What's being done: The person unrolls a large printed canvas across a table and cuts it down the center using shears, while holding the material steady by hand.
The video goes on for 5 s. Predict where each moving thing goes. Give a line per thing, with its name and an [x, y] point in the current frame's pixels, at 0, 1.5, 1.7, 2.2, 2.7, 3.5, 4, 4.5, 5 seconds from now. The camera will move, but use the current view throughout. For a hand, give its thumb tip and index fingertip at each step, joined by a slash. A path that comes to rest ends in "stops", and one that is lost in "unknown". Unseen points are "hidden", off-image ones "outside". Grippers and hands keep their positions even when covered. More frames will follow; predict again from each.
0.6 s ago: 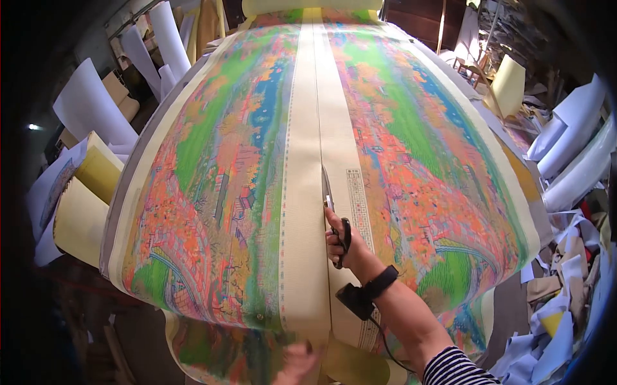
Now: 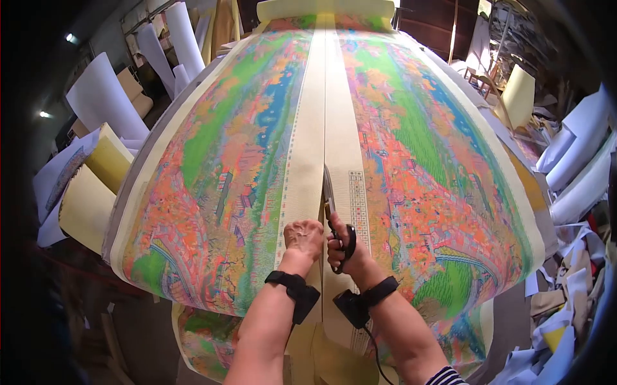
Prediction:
black-handled shears: [332, 212] [330, 83] [331, 80] [332, 89] [333, 86] [329, 45] [332, 44] [331, 45] [331, 37]
large colorful printed canvas: [318, 173] [322, 68] [324, 62] [325, 74] [326, 52] [324, 38] [328, 37] [327, 31] [327, 28]
left hand: [314, 232]/[313, 234] [322, 146]/[312, 148] [330, 98]/[324, 89] [325, 101]/[322, 103] [328, 103]/[325, 104] [328, 87]/[323, 87] [325, 58]/[322, 57] stops
right hand: [337, 214]/[334, 237] [331, 82]/[332, 96] [334, 77]/[331, 90] [335, 91]/[334, 102] [332, 90]/[335, 94] [329, 44]/[330, 52] [335, 43]/[333, 48] [333, 46]/[332, 51] [330, 38]/[331, 41]

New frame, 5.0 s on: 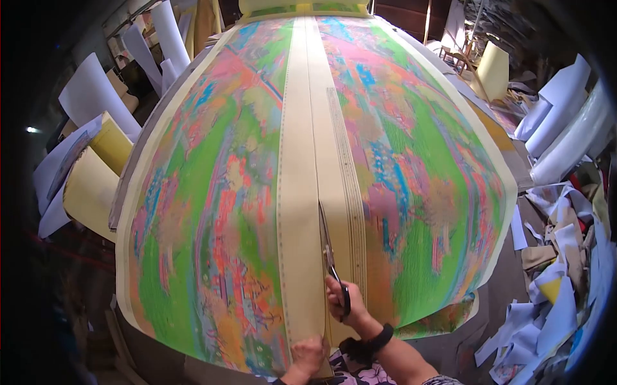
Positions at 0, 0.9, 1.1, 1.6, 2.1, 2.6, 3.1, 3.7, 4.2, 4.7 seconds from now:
black-handled shears: [330, 256] [315, 125] [316, 129] [320, 136] [317, 91] [311, 55] [313, 54] [313, 60] [312, 40] hidden
large colorful printed canvas: [313, 171] [306, 100] [306, 104] [309, 91] [309, 63] [305, 56] [307, 42] [307, 40] [307, 33] hidden
left hand: [324, 341]/[319, 345] [311, 147]/[301, 131] [309, 151]/[304, 145] [311, 152]/[305, 155] [313, 156]/[309, 159] [314, 143]/[309, 147] [310, 70]/[305, 66] [308, 70]/[306, 72] [310, 81]/[306, 82] unknown
right hand: [329, 278]/[333, 292] [322, 122]/[319, 139] [323, 128]/[321, 144] [323, 142]/[323, 157] [317, 97]/[318, 105] [312, 55]/[313, 65] [317, 54]/[315, 61] [314, 62]/[313, 68] [312, 42]/[314, 45] unknown

